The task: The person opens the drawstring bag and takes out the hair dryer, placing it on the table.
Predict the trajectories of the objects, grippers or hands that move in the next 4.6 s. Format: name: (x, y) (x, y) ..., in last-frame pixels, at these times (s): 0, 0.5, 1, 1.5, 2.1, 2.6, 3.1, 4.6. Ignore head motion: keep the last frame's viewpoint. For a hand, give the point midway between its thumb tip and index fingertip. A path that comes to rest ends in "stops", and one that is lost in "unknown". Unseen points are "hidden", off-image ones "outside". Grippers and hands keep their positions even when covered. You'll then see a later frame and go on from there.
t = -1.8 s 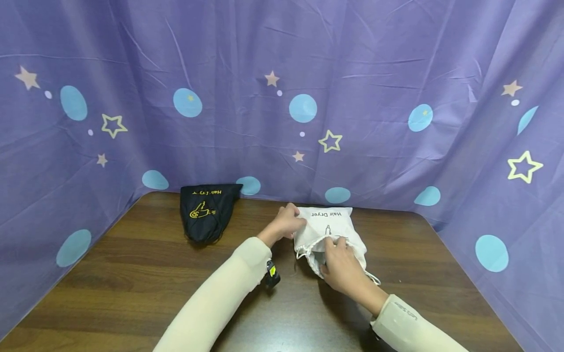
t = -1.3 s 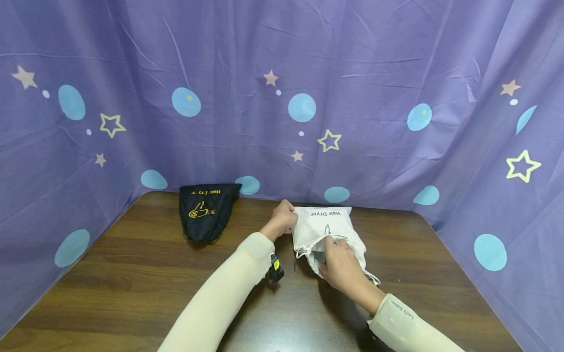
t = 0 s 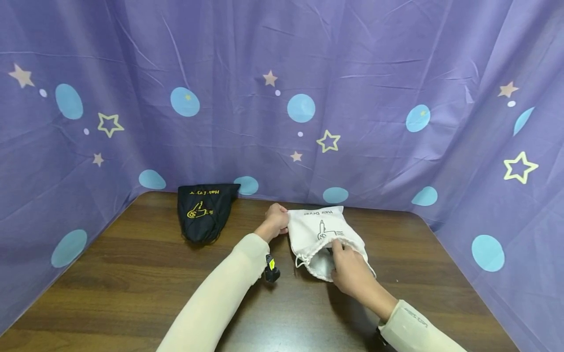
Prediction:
dark blue hair dryer: hidden (338, 257) (341, 257) (341, 256) (349, 258) stops
left hand: (280, 216) (279, 216) (277, 213) (281, 220) (278, 218) (285, 222) (285, 229) (283, 227)
right hand: (329, 262) (337, 264) (341, 261) (339, 259) (350, 261) (351, 262) (352, 261) (358, 263)

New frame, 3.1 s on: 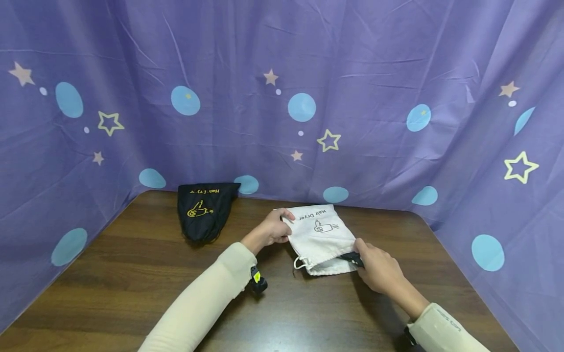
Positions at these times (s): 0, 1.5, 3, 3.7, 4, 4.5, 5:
white drawstring bag: (319, 237) (318, 236) (318, 238) (319, 241) (320, 242) (319, 243) (317, 249)
left hand: (285, 228) (283, 226) (289, 218) (308, 221) (311, 225) (320, 220) (317, 221)

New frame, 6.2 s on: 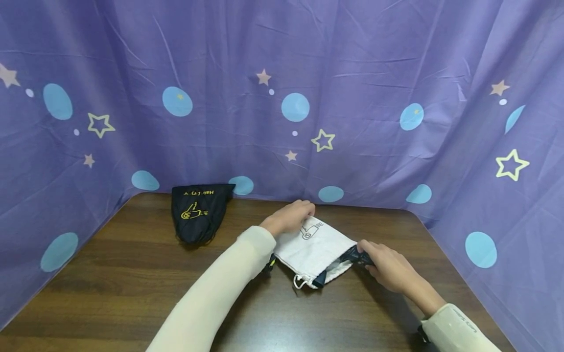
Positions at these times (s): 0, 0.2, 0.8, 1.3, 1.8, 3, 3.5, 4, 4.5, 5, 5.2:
white drawstring bag: (312, 248) (311, 248) (308, 249) (307, 248) (306, 249) (306, 250) (304, 250) (297, 249) stops
right hand: (357, 261) (357, 262) (361, 262) (362, 264) (365, 264) (365, 263) (365, 264) (370, 265) stops

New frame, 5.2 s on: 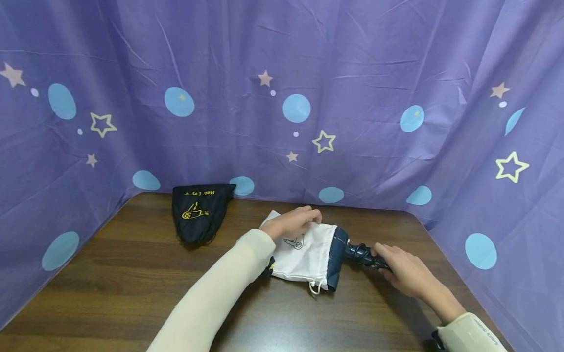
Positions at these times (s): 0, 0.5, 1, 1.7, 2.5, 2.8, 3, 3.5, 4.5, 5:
white drawstring bag: (300, 250) (296, 252) (293, 251) (292, 253) (289, 239) (287, 240) stops
left hand: (309, 223) (303, 222) (298, 221) (300, 228) (311, 263) (308, 275) (307, 272) (301, 270) (293, 271) (294, 273)

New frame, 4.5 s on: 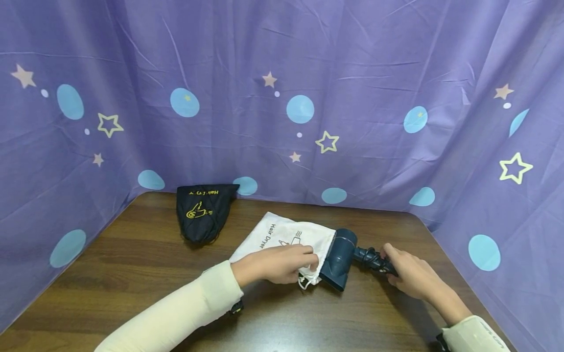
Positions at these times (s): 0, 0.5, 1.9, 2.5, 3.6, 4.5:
dark blue hair dryer: (347, 254) (347, 255) (348, 254) (351, 251) (376, 218) (403, 216)
right hand: (378, 268) (370, 264) (366, 261) (370, 257) (393, 230) (413, 233)

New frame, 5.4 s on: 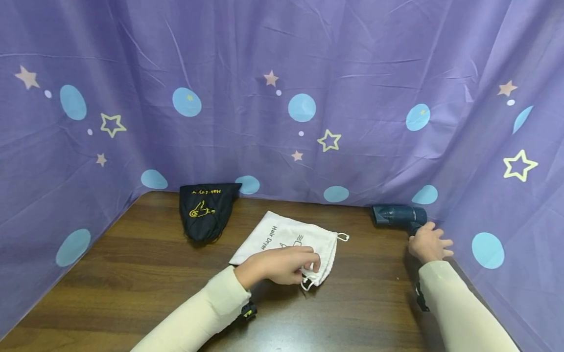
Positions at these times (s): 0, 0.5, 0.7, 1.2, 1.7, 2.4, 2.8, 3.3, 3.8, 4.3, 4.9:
white drawstring bag: (288, 243) (288, 243) (287, 243) (287, 243) (287, 243) (288, 243) (287, 244) (287, 244) (290, 248) (296, 249) (306, 249)
left hand: (299, 273) (298, 274) (299, 273) (299, 273) (298, 273) (299, 274) (298, 275) (297, 280) (283, 267) (271, 259) (264, 257)
right hand: (416, 233) (416, 235) (416, 235) (411, 230) (388, 226) (346, 225) (323, 235) (313, 242) (312, 245) (317, 245) (327, 246)

